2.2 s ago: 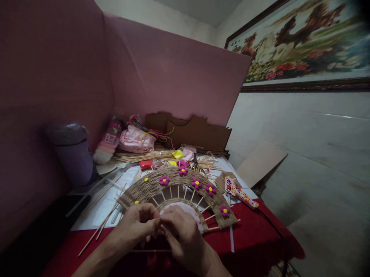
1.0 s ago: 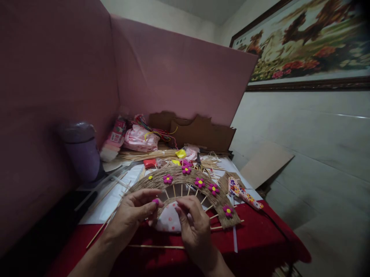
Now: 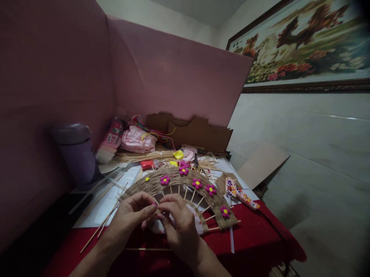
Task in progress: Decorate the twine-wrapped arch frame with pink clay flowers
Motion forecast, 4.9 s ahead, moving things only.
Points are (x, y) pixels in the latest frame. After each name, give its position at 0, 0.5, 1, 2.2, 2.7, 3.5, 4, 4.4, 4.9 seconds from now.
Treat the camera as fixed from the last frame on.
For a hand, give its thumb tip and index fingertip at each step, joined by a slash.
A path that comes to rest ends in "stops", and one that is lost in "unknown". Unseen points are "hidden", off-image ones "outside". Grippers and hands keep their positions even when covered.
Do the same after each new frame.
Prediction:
small pink clay petal: hidden hidden hidden hidden (152, 160) (154, 175) hidden hidden hidden
left hand: (159, 205)/(155, 208) (160, 208)/(157, 211) (161, 208)/(156, 207) (154, 197)/(150, 201) (154, 159)/(155, 157) (159, 175)/(156, 174) (146, 163)/(143, 169) (145, 165)/(143, 170) (149, 168)/(145, 171)
right hand: (162, 213)/(156, 212) (163, 212)/(156, 209) (162, 215)/(157, 208) (166, 205)/(167, 204) (181, 165)/(176, 166) (173, 174)/(167, 173) (172, 175)/(169, 179) (171, 175)/(170, 174) (170, 175)/(170, 174)

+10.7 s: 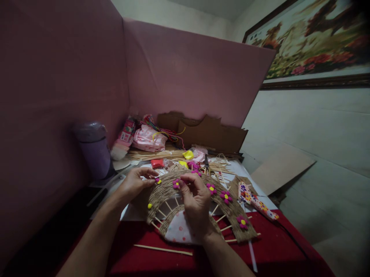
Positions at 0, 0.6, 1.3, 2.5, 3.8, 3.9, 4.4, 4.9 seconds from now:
small pink clay petal: hidden hidden hidden (168, 181) (167, 178) (163, 174) (160, 173) (158, 172)
left hand: (159, 181)/(158, 178) (162, 177)/(158, 177) (172, 180)/(171, 189) (169, 181)/(169, 186) (168, 179)/(169, 175) (164, 175)/(166, 172) (162, 174)/(161, 168) (162, 173)/(158, 171)
right hand: (180, 182)/(179, 180) (181, 182)/(179, 179) (174, 187)/(172, 186) (178, 185)/(176, 182) (194, 175)/(192, 173) (193, 175)/(190, 174) (168, 194)/(163, 191) (166, 199)/(158, 197)

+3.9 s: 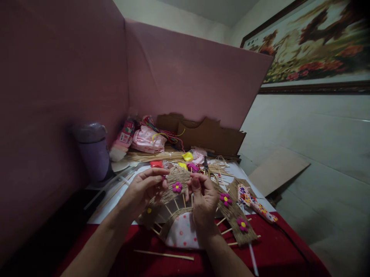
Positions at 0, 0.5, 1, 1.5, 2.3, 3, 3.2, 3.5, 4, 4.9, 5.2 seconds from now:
small pink clay petal: (164, 176) (161, 175) (159, 174) (157, 183) stops
left hand: (165, 177)/(168, 174) (164, 176)/(162, 170) (164, 175)/(160, 174) (163, 171)/(158, 174) (157, 187)/(156, 183) (153, 187)/(156, 189) (154, 187)/(156, 189) (154, 186)/(157, 188) (151, 179)/(148, 171) (156, 182)/(153, 177) (156, 182)/(153, 178)
right hand: (195, 177)/(192, 177) (170, 197)/(164, 194) (167, 202)/(160, 200) (184, 185)/(181, 181) (184, 187)/(180, 184) (182, 189)/(178, 188) (182, 189)/(178, 188) (182, 189)/(178, 188) (185, 186)/(180, 182) (177, 189)/(172, 192) (177, 189)/(171, 192)

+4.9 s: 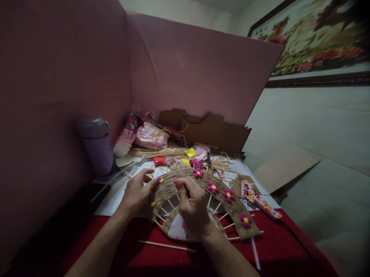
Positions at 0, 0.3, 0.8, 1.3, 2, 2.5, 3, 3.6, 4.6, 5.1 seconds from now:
left hand: (158, 177)/(155, 172) (159, 177)/(156, 174) (160, 182)/(156, 178) (158, 182)/(157, 182) (158, 183)/(158, 182) (156, 178)/(154, 180) (159, 179)/(155, 184) stops

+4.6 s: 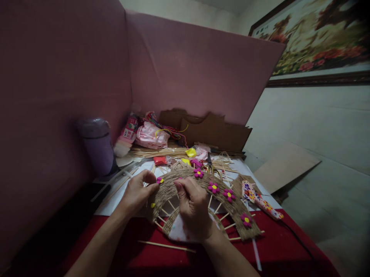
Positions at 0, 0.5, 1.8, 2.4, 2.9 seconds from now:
right hand: (179, 186)/(173, 187) (179, 185)/(173, 187) (179, 185)/(174, 187) (176, 181)/(175, 172) (176, 181)/(175, 172)

